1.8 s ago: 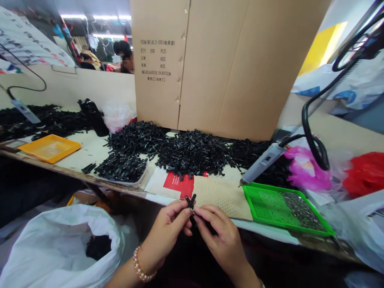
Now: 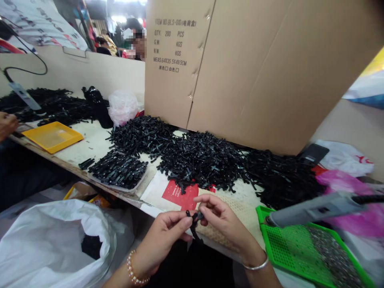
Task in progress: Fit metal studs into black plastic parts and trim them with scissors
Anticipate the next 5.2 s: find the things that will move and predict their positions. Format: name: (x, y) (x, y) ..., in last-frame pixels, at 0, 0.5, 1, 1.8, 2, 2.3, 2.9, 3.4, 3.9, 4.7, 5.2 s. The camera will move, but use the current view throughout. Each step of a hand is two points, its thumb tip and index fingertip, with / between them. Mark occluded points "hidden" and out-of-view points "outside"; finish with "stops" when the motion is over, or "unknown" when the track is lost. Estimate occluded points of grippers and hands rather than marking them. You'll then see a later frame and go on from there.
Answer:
grey electric screwdriver: (312, 210) (312, 210) (312, 210) (312, 210) (312, 210) (312, 210) (312, 210) (312, 210) (312, 210) (370, 216) (367, 231)
black plastic linkage assembly: (192, 225) (197, 231) (196, 232) (199, 251) (199, 250) (199, 243) (200, 238) (196, 222) (207, 223) (252, 225) (253, 226)
black plastic cross piece: (199, 216) (208, 219) (205, 220) (203, 220) (203, 219) (203, 219) (203, 216) (197, 217) (209, 222) hidden hidden
left hand: (193, 217)/(197, 223) (199, 223)/(202, 220) (201, 228)/(203, 230) (205, 236)/(207, 243) (204, 236)/(206, 243) (204, 233)/(206, 239) (205, 231)/(207, 235) (200, 223)/(187, 208) (216, 231)/(210, 228) (261, 227)/(255, 225) (260, 228)/(255, 227)
right hand: (201, 207)/(195, 202) (209, 212)/(202, 202) (209, 220)/(204, 203) (206, 218)/(200, 205) (205, 218)/(201, 207) (206, 222)/(205, 207) (206, 222)/(204, 205) (206, 218)/(206, 215) (218, 233)/(216, 228) (304, 205)/(307, 197) (312, 216)/(310, 214)

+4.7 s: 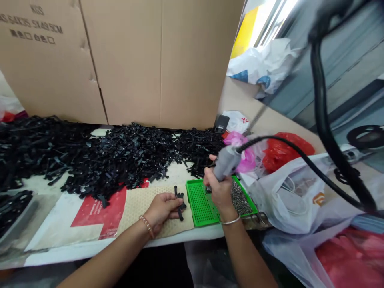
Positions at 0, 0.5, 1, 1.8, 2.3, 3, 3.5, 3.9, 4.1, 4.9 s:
grey electric screwdriver: (223, 166) (230, 174) (228, 173) (225, 174) (201, 171) (194, 171) (192, 171) (180, 166) (185, 172) (229, 177)
right hand: (204, 170)/(208, 162) (215, 175)/(215, 173) (212, 175)/(213, 173) (211, 176)/(213, 173) (202, 166)/(201, 164) (194, 166)/(195, 165) (193, 168)/(194, 167) (181, 171)/(183, 170) (188, 170)/(188, 166) (213, 172)/(214, 170)

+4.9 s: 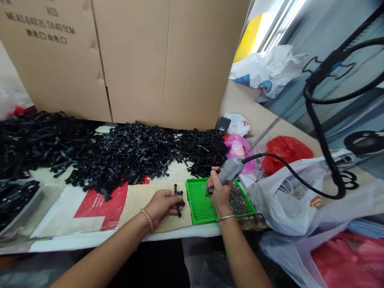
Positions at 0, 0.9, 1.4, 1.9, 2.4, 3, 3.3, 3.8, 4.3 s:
grey electric screwdriver: (227, 173) (224, 172) (216, 177) (213, 176) (210, 178) (201, 178) (232, 167) (223, 170) (221, 169)
right hand: (212, 171)/(213, 169) (210, 172)/(211, 170) (198, 175)/(199, 172) (194, 175)/(195, 173) (190, 179)/(192, 175) (185, 183)/(186, 176) (215, 165)/(216, 163) (210, 169)/(210, 167) (208, 169)/(209, 167)

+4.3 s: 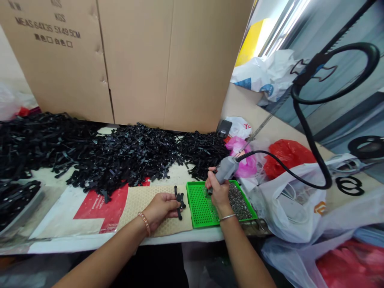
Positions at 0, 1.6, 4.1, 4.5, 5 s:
grey electric screwdriver: (223, 172) (214, 175) (213, 155) stops
black plastic cross piece: hidden hidden hidden (60, 154) (15, 150)
left hand: (184, 205)/(184, 202) (184, 205)/(183, 203) (66, 173)/(65, 172) (50, 169)/(53, 167) (14, 155)/(20, 159)
right hand: (210, 172)/(210, 170) (193, 173)/(194, 170) (191, 209)/(202, 197) (184, 167)/(182, 167) (189, 162)/(186, 161)

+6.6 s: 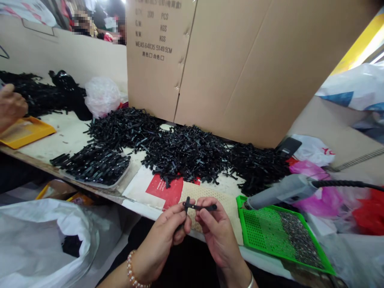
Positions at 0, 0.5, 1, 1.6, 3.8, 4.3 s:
black plastic cross piece: (187, 206) (190, 209) (191, 209) (192, 209) hidden (185, 227)
black plastic slotted strip: (204, 208) (201, 220) (201, 222) (202, 221) hidden hidden
left hand: (189, 212)/(191, 216) (193, 216)/(200, 218) (197, 216)/(197, 227) (198, 212)/(201, 220) unknown
right hand: (202, 211)/(205, 207) (198, 223)/(201, 221) stops

